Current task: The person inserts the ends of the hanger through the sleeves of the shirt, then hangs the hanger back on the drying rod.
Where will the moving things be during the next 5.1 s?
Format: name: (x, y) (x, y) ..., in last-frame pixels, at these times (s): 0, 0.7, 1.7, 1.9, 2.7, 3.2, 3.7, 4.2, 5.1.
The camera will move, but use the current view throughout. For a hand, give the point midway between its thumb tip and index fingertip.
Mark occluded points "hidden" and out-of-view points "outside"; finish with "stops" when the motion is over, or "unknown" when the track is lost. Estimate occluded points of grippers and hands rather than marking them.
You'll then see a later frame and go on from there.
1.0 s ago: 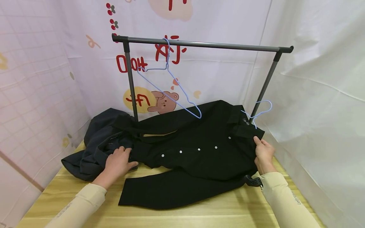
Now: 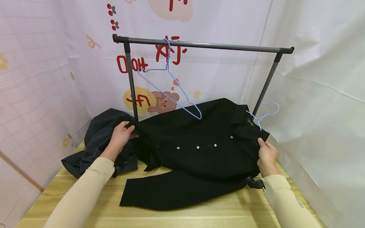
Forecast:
black button-up shirt: (206, 147) (208, 150) (205, 154) (205, 154) (206, 154) (206, 156) (207, 156) (212, 154) (244, 140)
blue wire hanger: (258, 120) (257, 120) (257, 120) (256, 120) (258, 118) (254, 117) (254, 116) (255, 110) (293, 82)
left hand: (133, 126) (147, 168) (134, 146) (138, 143) (136, 135) (128, 130) (132, 109) (135, 104) (135, 105)
right hand: (263, 139) (262, 139) (260, 138) (259, 138) (263, 141) (261, 139) (262, 138) (266, 132) (307, 108)

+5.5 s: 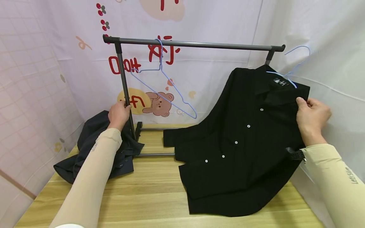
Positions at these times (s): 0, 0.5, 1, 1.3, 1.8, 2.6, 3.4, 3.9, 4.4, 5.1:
black button-up shirt: (242, 137) (246, 130) (242, 129) (244, 136) stops
blue wire hanger: (286, 76) (274, 60) (262, 56) (254, 72) stops
dark gray shirt: (94, 147) (94, 147) (94, 147) (94, 147) (94, 147) (94, 147) (99, 150) (102, 150) (101, 151) (105, 154)
left hand: (128, 107) (129, 107) (129, 106) (128, 106) (129, 106) (122, 115) (95, 151) (100, 158) (100, 156) (119, 155)
right hand: (301, 102) (296, 81) (285, 68) (272, 84) (269, 80) (235, 97) (160, 145) (130, 166) (126, 169) (146, 144)

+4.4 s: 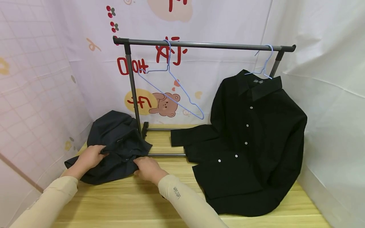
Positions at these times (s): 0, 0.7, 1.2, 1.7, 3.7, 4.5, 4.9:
dark gray shirt: (113, 149) (118, 153) (126, 155) (127, 156) (149, 130) (167, 170) (167, 170)
left hand: (108, 155) (127, 154) (131, 147) (129, 154) unknown
right hand: (133, 168) (153, 144) (153, 143) (144, 148) (171, 104) (194, 147) (199, 146)

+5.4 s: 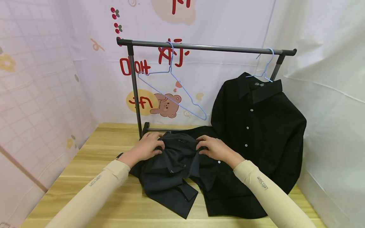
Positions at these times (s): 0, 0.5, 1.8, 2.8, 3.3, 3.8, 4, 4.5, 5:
dark gray shirt: (170, 167) (169, 162) (181, 155) (180, 156) (183, 151) (174, 155) stops
left hand: (163, 152) (166, 127) (164, 157) (153, 149) (136, 155) unknown
right hand: (198, 151) (196, 132) (228, 125) (226, 128) (228, 127) (217, 129) (213, 130) (210, 131) (200, 138)

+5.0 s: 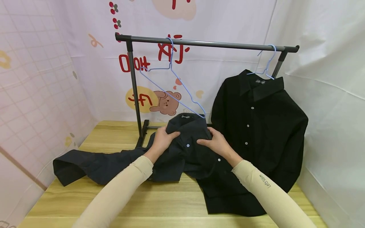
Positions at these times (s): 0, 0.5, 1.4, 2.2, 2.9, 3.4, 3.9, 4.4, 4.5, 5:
dark gray shirt: (174, 154) (163, 147) (171, 152) (174, 157) (174, 158) stops
blue wire hanger: (171, 80) (171, 80) (171, 80) (171, 80) (180, 71) (192, 77) (198, 114) (195, 124) (190, 127) (176, 134)
left hand: (179, 131) (157, 123) (152, 126) (163, 137) (160, 132) (155, 132) (154, 130) (158, 133) (161, 135) (170, 133)
right hand: (201, 136) (216, 145) unknown

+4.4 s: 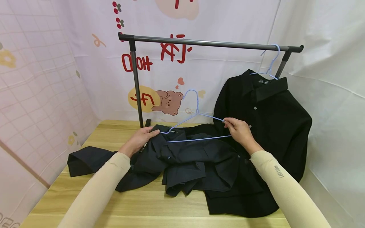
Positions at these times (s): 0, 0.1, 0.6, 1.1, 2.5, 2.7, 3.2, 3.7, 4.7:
dark gray shirt: (176, 159) (177, 160) (178, 159) (179, 160) (181, 157) (182, 154) (183, 154) (182, 156) (181, 159)
blue wire hanger: (197, 124) (193, 127) (178, 134) (176, 137) (198, 138) (202, 135) (205, 134) (199, 136) (191, 139)
left hand: (161, 133) (163, 134) (172, 133) (176, 132) (137, 146) (119, 155) (79, 146) (78, 144) (164, 133)
right hand: (225, 121) (221, 123) (204, 132) (195, 136) (199, 137) (202, 135) (204, 133) (201, 136) (190, 136)

